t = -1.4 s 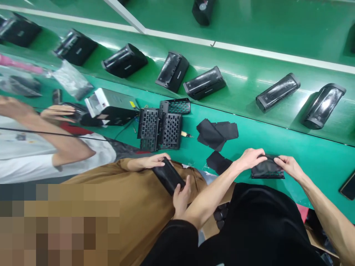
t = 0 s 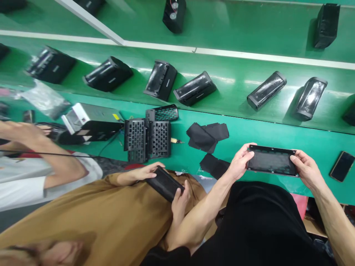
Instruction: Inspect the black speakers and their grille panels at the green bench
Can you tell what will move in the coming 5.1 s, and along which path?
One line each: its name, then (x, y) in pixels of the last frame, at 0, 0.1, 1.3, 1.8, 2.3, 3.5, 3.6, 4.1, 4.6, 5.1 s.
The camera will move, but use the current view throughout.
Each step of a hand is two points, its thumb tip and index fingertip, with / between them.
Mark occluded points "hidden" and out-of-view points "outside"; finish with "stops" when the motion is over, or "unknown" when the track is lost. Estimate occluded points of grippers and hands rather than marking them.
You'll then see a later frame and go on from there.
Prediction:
left hand: (257, 154)/(256, 145) (257, 153)/(257, 146) (257, 158)/(260, 145) (257, 166)/(259, 142) (260, 166)/(260, 142) (260, 159)/(260, 144) stops
right hand: (290, 155)/(292, 157) (292, 157)/(294, 157) (294, 162)/(296, 160) (295, 163)/(296, 159) (296, 163)/(296, 158) (294, 164)/(297, 162) (293, 165)/(296, 162) (294, 162)/(297, 162) stops

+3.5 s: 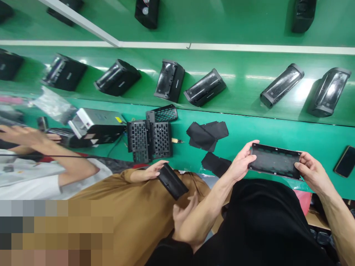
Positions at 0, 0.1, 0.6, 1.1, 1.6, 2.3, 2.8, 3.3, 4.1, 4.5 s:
black perforated grille panel: (276, 162) (275, 161) (275, 161) (275, 162) (275, 161) (277, 162) (273, 170) (272, 160) (270, 143) (280, 144)
black mesh cloth piece: (276, 161) (275, 161) (275, 161) (275, 162) (275, 161) (277, 162) (273, 170) (272, 160) (270, 143) (267, 148)
black speaker: (330, 92) (330, 92) (330, 92) (330, 92) (330, 92) (330, 92) (330, 92) (333, 116) (341, 165) (310, 162)
left hand: (258, 158)/(259, 142) (258, 158)/(259, 142) (256, 159)/(258, 141) (256, 158)/(259, 141) (256, 160)/(260, 141) (254, 163)/(261, 143) (269, 139)/(275, 156) unknown
right hand: (294, 162)/(297, 159) (293, 162)/(297, 159) (294, 160)/(297, 159) (294, 159)/(298, 160) (296, 158)/(298, 159) (300, 155)/(298, 155) (296, 148)/(288, 152) unknown

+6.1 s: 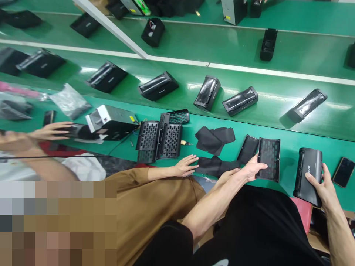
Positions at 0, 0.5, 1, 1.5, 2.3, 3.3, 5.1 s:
black perforated grille panel: (269, 160) (270, 158) (271, 158) (272, 159) (278, 159) (279, 162) (274, 152)
black mesh cloth piece: (269, 160) (270, 158) (271, 158) (272, 159) (278, 159) (279, 162) (274, 152)
black speaker: (308, 176) (308, 175) (307, 174) (303, 167) (308, 165) (308, 165) hidden
left hand: (269, 169)/(268, 155) (270, 166)/(269, 152) (272, 168)/(270, 154) (274, 167)/(270, 157) (276, 168)/(277, 155) (277, 167)/(278, 157) (259, 145)/(283, 151)
right hand: (304, 172)/(323, 165) (303, 170)/(323, 164) (302, 170)/(321, 163) (297, 167)/(317, 160) (281, 169)/(282, 165) (284, 166)/(285, 163) unknown

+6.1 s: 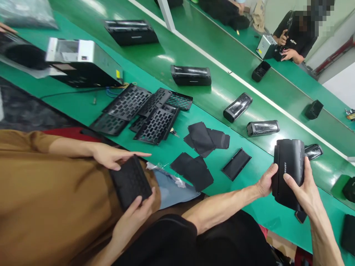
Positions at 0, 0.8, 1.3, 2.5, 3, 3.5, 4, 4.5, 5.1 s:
black perforated grille panel: (276, 174) (280, 170) hidden hidden hidden (260, 202) (258, 208) hidden hidden
black speaker: (290, 174) (293, 172) (293, 170) (299, 181) (286, 180) (263, 198) (260, 207) (267, 201) (267, 206)
right hand: (284, 172)/(306, 159) (288, 173)/(310, 159) (287, 172)/(309, 157) (302, 206)/(312, 182) (282, 197)/(298, 173) (282, 205)/(278, 198) (273, 206)/(271, 207) (281, 211)/(281, 199) (279, 225)/(281, 206)

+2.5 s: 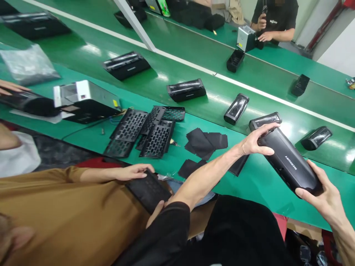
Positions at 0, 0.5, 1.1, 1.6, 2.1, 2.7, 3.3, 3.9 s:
black perforated grille panel: hidden hidden (265, 190) (266, 195) hidden hidden (262, 200) (269, 184)
black speaker: (290, 163) (283, 164) (268, 184) (268, 192) (273, 185) (274, 188) (267, 191) (276, 178)
left hand: (272, 151)/(280, 124) (268, 161)/(271, 150) (258, 174)/(254, 167) (261, 175)/(254, 176) (258, 181)/(254, 169) (255, 191)/(251, 172) (254, 181)/(250, 177) (265, 164)/(260, 164)
right hand: (297, 185)/(308, 161) (282, 180)/(295, 155) (286, 188)/(284, 183) (280, 191)/(279, 193) (286, 194)/(287, 183) (284, 207)/(287, 189) (279, 192)/(278, 190) unknown

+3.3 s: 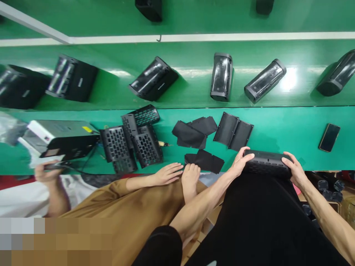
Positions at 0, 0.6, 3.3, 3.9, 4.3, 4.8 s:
black perforated grille panel: (266, 168) (268, 155) hidden hidden hidden hidden
black speaker: (267, 163) (271, 153) hidden hidden outside outside
black speaker: (338, 75) (338, 75) (292, 160) (298, 145) (295, 161) (284, 166)
black cloth-lined grille panel: (226, 129) (226, 129) (250, 148) (255, 147) (267, 145) (275, 157)
left hand: (253, 154)/(250, 149) (258, 137)/(256, 135) (238, 138)/(248, 143) (239, 137)/(259, 141) (255, 136)/(272, 141) (273, 140)/(279, 135)

